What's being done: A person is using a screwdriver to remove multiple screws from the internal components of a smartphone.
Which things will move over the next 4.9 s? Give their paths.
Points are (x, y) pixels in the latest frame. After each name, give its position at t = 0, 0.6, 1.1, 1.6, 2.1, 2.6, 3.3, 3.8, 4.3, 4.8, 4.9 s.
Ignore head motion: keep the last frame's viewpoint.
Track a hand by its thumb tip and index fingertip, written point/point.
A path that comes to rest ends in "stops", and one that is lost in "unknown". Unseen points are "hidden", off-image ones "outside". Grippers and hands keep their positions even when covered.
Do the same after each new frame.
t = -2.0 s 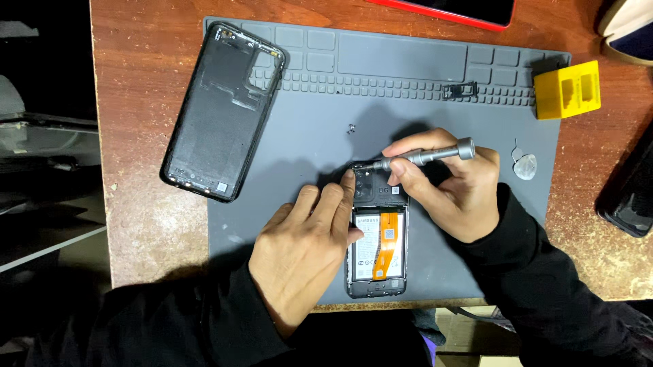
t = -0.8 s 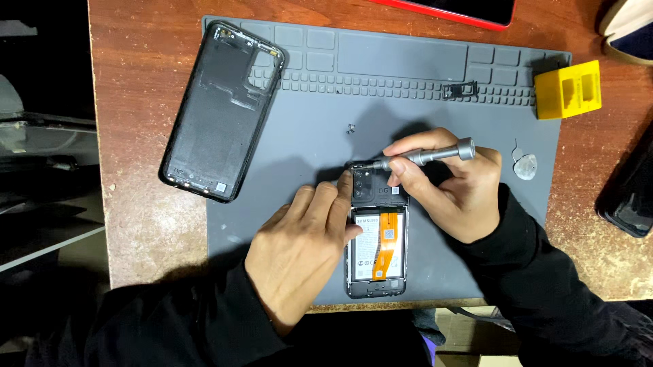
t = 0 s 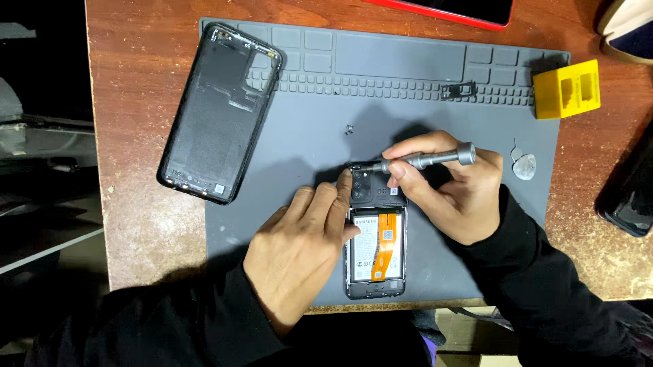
silver precision screwdriver: (420, 160) (418, 161) (417, 161) (415, 150) (387, 163) (391, 160) (386, 161) (378, 179) (386, 159) (390, 167) (382, 168)
left hand: (354, 229)/(344, 172) (354, 230)/(345, 172) (355, 231)/(345, 172) (382, 261)/(367, 259) (428, 291)/(425, 305) (424, 279)/(424, 258) (424, 282)/(420, 203) (426, 281)/(415, 198) stops
right hand: (393, 165)/(390, 156) (391, 166)/(388, 155) (389, 167)/(389, 158) (388, 151)/(390, 167) (349, 168)/(363, 171) (343, 163)/(363, 173) (348, 173)/(360, 166) (351, 186)/(352, 178) (362, 173)/(365, 164) (350, 176)/(359, 173) (359, 179)/(360, 173)

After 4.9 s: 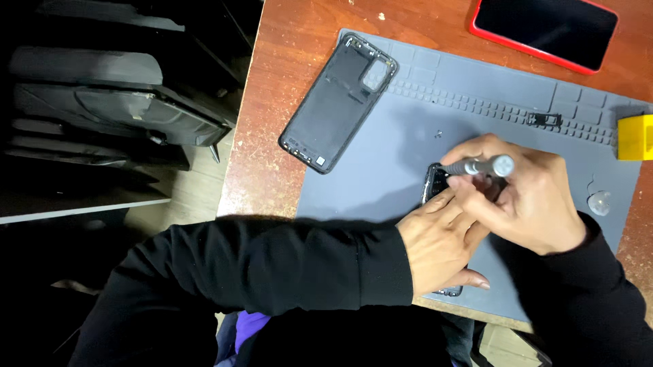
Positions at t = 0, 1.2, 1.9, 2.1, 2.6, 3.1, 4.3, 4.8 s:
silver precision screwdriver: (476, 166) (470, 168) (481, 163) (480, 158) (486, 151) (485, 156) (494, 156) (473, 157)
right hand: (453, 172)/(454, 168) (446, 177)/(448, 168) (454, 167)/(455, 165) (446, 171)/(458, 160) (457, 166)/(457, 161) (461, 167)/(463, 166) (455, 160)/(472, 165) (447, 173)/(460, 158)

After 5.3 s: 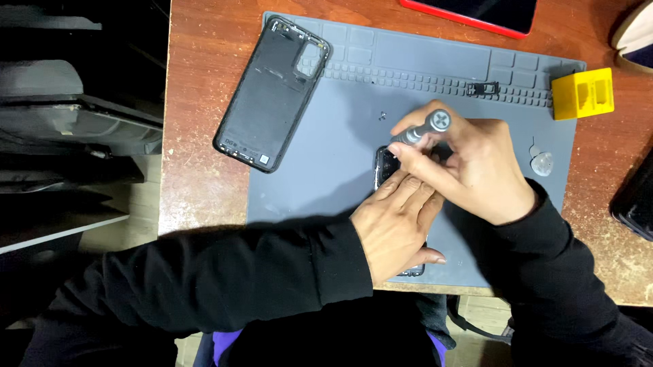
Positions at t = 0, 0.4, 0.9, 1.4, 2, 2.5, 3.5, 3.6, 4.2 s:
silver precision screwdriver: (418, 133) (430, 134) (468, 102) (451, 96) (449, 98) (452, 98) (429, 127) stops
left hand: (441, 261)/(438, 187) (439, 261)/(434, 190) (444, 261)/(446, 182) (445, 260)/(447, 179) (443, 260)/(447, 181) (445, 263)/(450, 183) (440, 271)/(451, 194) stops
right hand: (393, 152)/(400, 136) (390, 142)/(404, 140) (435, 99)/(440, 106) (431, 96)/(430, 103) (425, 100)/(424, 106) (431, 98)/(433, 103) (406, 123)/(416, 143) (406, 125)/(416, 142) (399, 129)/(421, 162)

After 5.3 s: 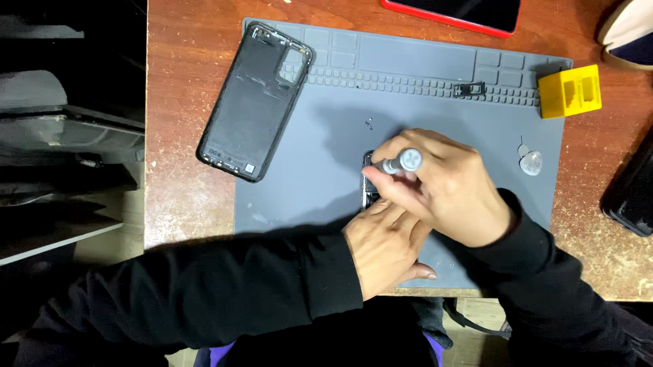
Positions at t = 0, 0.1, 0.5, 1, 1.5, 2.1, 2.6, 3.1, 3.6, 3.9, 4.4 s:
silver precision screwdriver: (393, 165) (391, 160) (400, 145) (395, 159) (398, 163) (400, 163) (412, 161) (395, 169) (405, 158) (396, 157) (408, 141)
right hand: (367, 175)/(383, 159) (367, 172)/(379, 161) (374, 166)/(381, 154) (377, 178)/(379, 161) (379, 176)/(375, 163) (376, 180)/(374, 169) (361, 170)/(383, 168) (363, 183)/(376, 169) (371, 176)/(376, 166) (365, 169)/(379, 166) (371, 156)/(391, 156)

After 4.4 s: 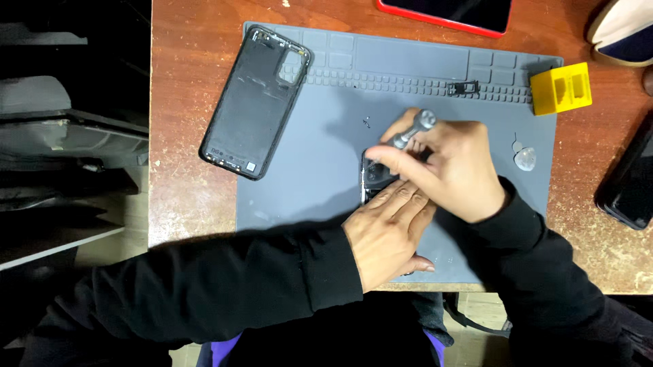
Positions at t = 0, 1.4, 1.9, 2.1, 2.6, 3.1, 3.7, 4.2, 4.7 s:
silver precision screwdriver: (405, 137) (429, 103) (433, 104) stops
tiny screw: hidden (373, 129) (378, 131) (383, 131) (382, 134) (380, 135) stops
left hand: (428, 270)/(432, 199) (432, 269)/(437, 195) (437, 222)/(433, 196) (380, 145)/(379, 127) (377, 139)/(372, 127) (373, 131)/(369, 135) (371, 133)/(370, 133) (369, 133)/(369, 138) (374, 135)/(372, 139)
right hand: (370, 151)/(389, 151) (411, 103)/(410, 112) (417, 100)/(415, 109) (425, 97)/(419, 106) (426, 93)/(415, 106) (425, 93)/(415, 109) stops

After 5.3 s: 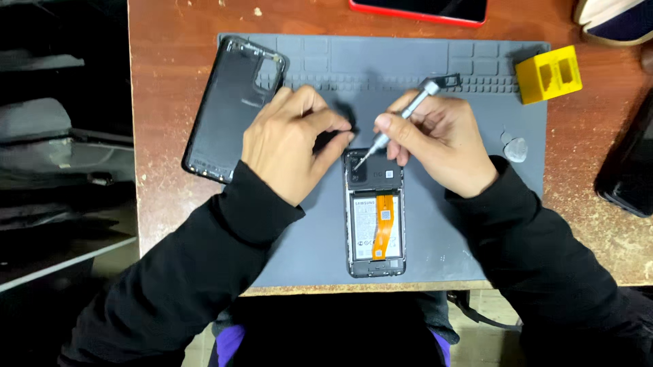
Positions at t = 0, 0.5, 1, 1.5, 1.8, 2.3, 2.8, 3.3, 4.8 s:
silver precision screwdriver: (399, 121) (382, 143) (378, 143) (378, 144) (378, 144) (379, 143) (378, 143) (380, 143) (378, 174)
tiny screw: (355, 168) (352, 187) (349, 186) (350, 186) (350, 187) (349, 186) (347, 187) (347, 186) hidden
left hand: (347, 131)/(341, 131) (343, 131)/(333, 137) (346, 134)/(332, 139) (348, 136)/(333, 141) (350, 136)/(333, 141) (339, 137)/(338, 140) (337, 152)/(332, 144) (342, 155)/(335, 146) (358, 203)/(358, 169)
right hand: (380, 120)/(379, 132) (361, 147)/(372, 159) (358, 147)/(369, 159) (356, 148)/(368, 157) (356, 148)/(369, 158) (357, 145)/(372, 157) (357, 144)/(373, 158) (358, 146)/(378, 164) (328, 197)/(373, 184)

